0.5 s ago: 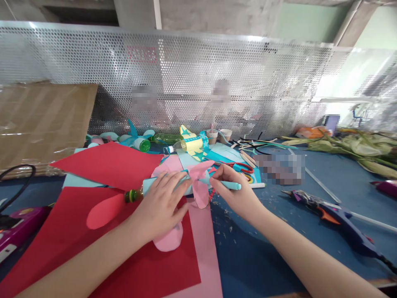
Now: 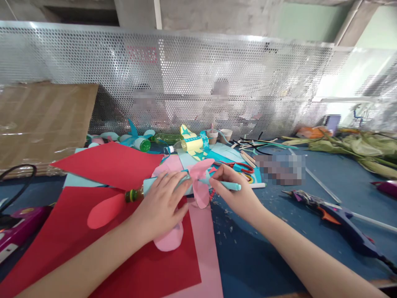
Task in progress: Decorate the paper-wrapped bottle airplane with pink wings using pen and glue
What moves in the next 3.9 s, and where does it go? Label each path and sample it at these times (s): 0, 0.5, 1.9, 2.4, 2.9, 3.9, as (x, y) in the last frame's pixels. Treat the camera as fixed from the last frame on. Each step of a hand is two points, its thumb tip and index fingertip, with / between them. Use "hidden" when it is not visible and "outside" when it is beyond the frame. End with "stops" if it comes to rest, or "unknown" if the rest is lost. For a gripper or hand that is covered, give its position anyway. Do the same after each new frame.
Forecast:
light blue pen: (223, 185) (224, 184) (232, 180) (223, 186) stops
right hand: (211, 180)/(217, 184) (211, 179)/(219, 182) (218, 176)/(226, 181) (209, 183)/(217, 186) stops

